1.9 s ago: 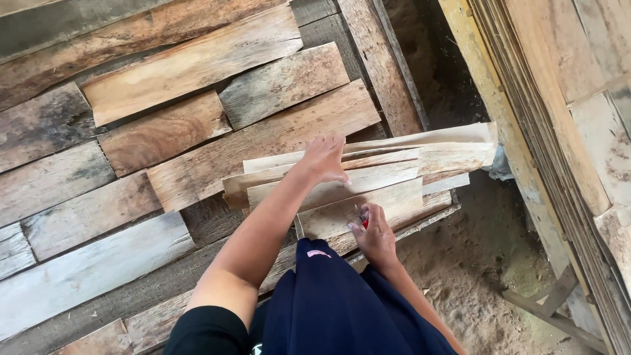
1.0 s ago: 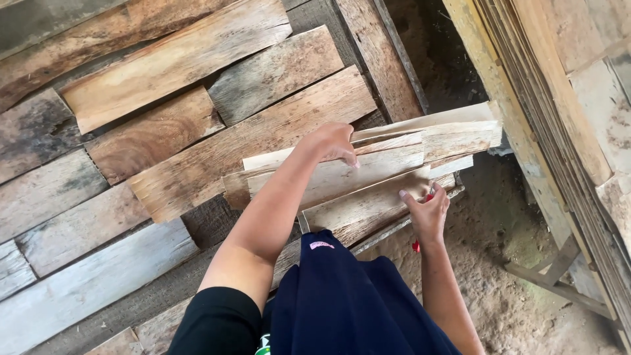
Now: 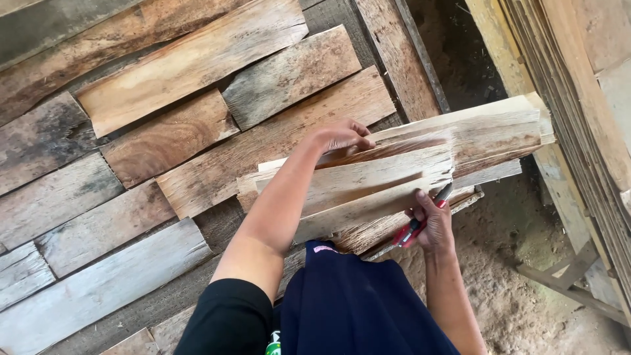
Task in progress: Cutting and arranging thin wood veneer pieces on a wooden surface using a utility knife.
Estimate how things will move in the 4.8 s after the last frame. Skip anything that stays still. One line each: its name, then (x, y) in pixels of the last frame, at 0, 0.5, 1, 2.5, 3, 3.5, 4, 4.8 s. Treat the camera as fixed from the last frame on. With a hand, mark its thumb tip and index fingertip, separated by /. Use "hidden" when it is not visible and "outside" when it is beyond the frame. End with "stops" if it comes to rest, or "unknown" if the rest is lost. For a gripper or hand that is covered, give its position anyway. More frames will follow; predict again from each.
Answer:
red utility knife: (420, 219) (424, 215) (490, 242) (297, 155) (317, 165) (325, 218) (322, 209) (288, 126)
short tan veneer piece: (360, 211) (360, 208) (442, 216) (227, 126) (209, 147) (200, 148) stops
medium pale veneer piece: (360, 176) (365, 176) (445, 183) (212, 90) (183, 115) (176, 118) stops
greyish tapered veneer piece: (488, 174) (490, 170) (575, 208) (350, 96) (292, 109) (302, 105) stops
left hand: (368, 146)/(370, 144) (373, 126)/(372, 131) (358, 124)/(369, 137) (167, 197)/(136, 176) (147, 195)/(148, 196) (228, 220)/(231, 216) (297, 254)/(290, 250) (195, 169)/(154, 118)
right hand: (419, 193)/(427, 199) (425, 185)/(428, 188) (507, 208)/(510, 213) (293, 99)/(305, 110) (287, 143)/(298, 134) (321, 227)/(315, 208) (327, 220)/(326, 211) (281, 138)/(276, 126)

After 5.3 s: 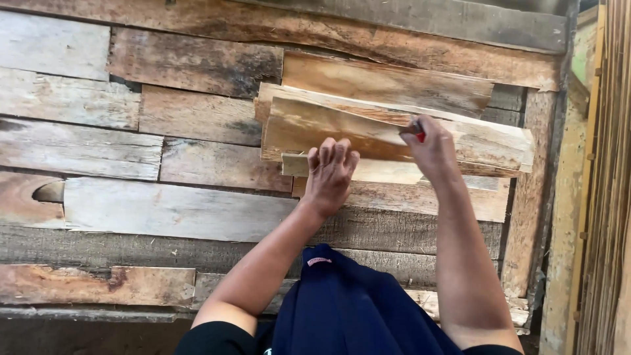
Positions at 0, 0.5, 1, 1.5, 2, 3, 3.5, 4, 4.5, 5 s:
red utility knife: (417, 134) (489, 203) (423, 162) (457, 166) (398, 199) (436, 130) (419, 151) (437, 127) (573, 186) (446, 177)
short tan veneer piece: (350, 170) (338, 139) (285, 83) (225, 82) (235, 89) (60, 127) (55, 131) (62, 134) (263, 64) (272, 65)
medium pale veneer piece: (340, 128) (426, 87) (289, 141) (242, 133) (222, 141) (115, 189) (111, 188) (112, 192) (288, 110) (274, 103)
short orange veneer piece: hidden (385, 139) (385, 139) (385, 128) (319, 130) (180, 123) (175, 120) (179, 116) (347, 79) (359, 90)
long streaked veneer strip: hidden hidden (489, 141) (489, 141) (489, 141) (412, 90) (457, 108) stops
long cream veneer strip: hidden hidden hidden hidden hidden (397, 128) (405, 134) (421, 99) (544, 119) (456, 124)
left hand: (336, 170)/(350, 160) (316, 134)/(321, 127) (283, 153)/(276, 147) (234, 154)/(227, 152) (290, 161)/(292, 154) (157, 165)/(156, 163) (160, 154)/(149, 155) (156, 158)/(159, 146) (327, 92)/(327, 90) (278, 141)/(260, 125)
right hand: (403, 141)/(407, 135) (485, 156)/(490, 150) (410, 172)/(417, 147) (434, 147)/(427, 140) (343, 191)/(335, 168) (425, 114)/(418, 104) (370, 155)/(368, 136) (439, 109)/(434, 111) (595, 162)/(578, 161) (419, 144)/(418, 130)

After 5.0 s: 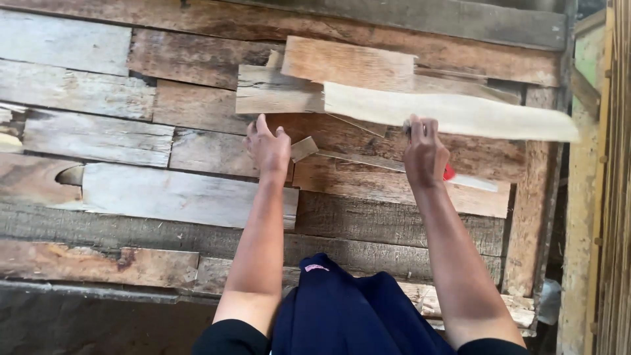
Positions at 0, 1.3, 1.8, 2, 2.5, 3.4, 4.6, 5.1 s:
red utility knife: (442, 166) (455, 278) (433, 267) (431, 267) (434, 278) (434, 284) (531, 281) (532, 252)
long brown veneer strip: (380, 143) (441, 260) (417, 246) (413, 244) (409, 239) (409, 230) (502, 253) (525, 247)
left hand: (280, 131)/(263, 117) (349, 249)/(343, 221) (358, 248)/(357, 222) (355, 246)/(357, 223) (351, 245)/(356, 223) (351, 246)/(356, 225) (491, 272)/(491, 235) (490, 265)/(498, 236)
right hand: (415, 134)/(413, 120) (472, 249)/(472, 250) (447, 237)/(446, 242) (443, 237)/(443, 243) (441, 240)/(437, 249) (438, 244)/(432, 255) (523, 269)/(519, 270) (526, 225)/(524, 228)

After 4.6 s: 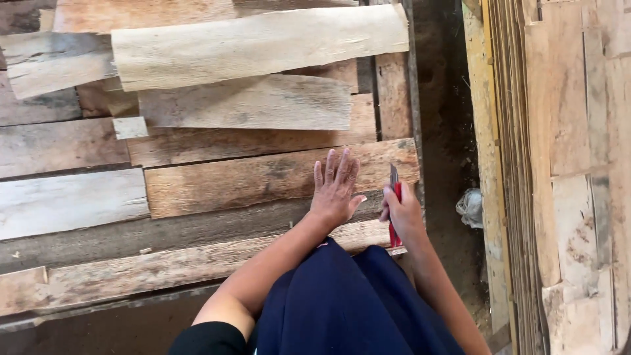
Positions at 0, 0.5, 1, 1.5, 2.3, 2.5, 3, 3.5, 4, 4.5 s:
red utility knife: (395, 197) (394, 169) (400, 157) (390, 157) (396, 176) (398, 178) (394, 184) (399, 187) (394, 172) (400, 185)
left hand: (365, 199)/(357, 162) (366, 193)/(366, 162) (369, 192)/(368, 161) (371, 188)/(376, 158) (376, 189)/(375, 157) stops
right hand: (386, 188)/(385, 190) (382, 143)/(384, 147) (390, 131)/(392, 144) (389, 157)/(393, 163) (387, 158)/(392, 161) (388, 163)/(393, 168) (393, 186)/(394, 192) (398, 190)/(399, 193) (385, 159)/(390, 164) (393, 169)/(395, 171)

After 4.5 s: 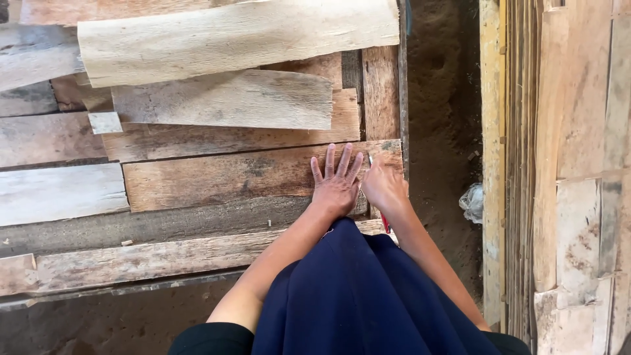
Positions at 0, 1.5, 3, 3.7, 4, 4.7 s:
red utility knife: (378, 189) (377, 187) (403, 180) (410, 173) (409, 172) (436, 190)
square brown veneer offcut: hidden hidden (383, 164) (383, 165) (384, 163) (414, 166)
right hand: (369, 172)/(374, 173) (367, 164)/(373, 164) (396, 179)/(406, 171) (394, 167)/(402, 162) (395, 168)/(400, 164) (417, 172)/(428, 182)

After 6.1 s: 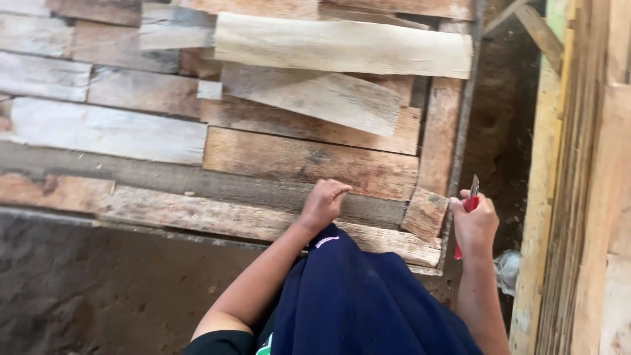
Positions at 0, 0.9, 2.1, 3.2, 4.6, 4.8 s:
red utility knife: (469, 207) (381, 206) (441, 237) (458, 184) (457, 108) (458, 108)
long cream veneer strip: (342, 46) (342, 46) (342, 46) (293, 32) (246, 70) (246, 69)
square brown veneer offcut: (425, 214) (425, 214) (426, 212) (435, 155) (434, 84) (434, 84)
left hand: (347, 193)/(353, 191) (259, 183)/(255, 160) (329, 176)/(335, 154) (214, 55)/(216, 63) (405, 129)/(413, 100) (407, 128)/(413, 99)
right hand: (453, 202)/(463, 196) (375, 203)/(381, 205) (428, 223)/(443, 227) (446, 170)/(454, 168) (447, 94)/(452, 91) (447, 94)/(452, 91)

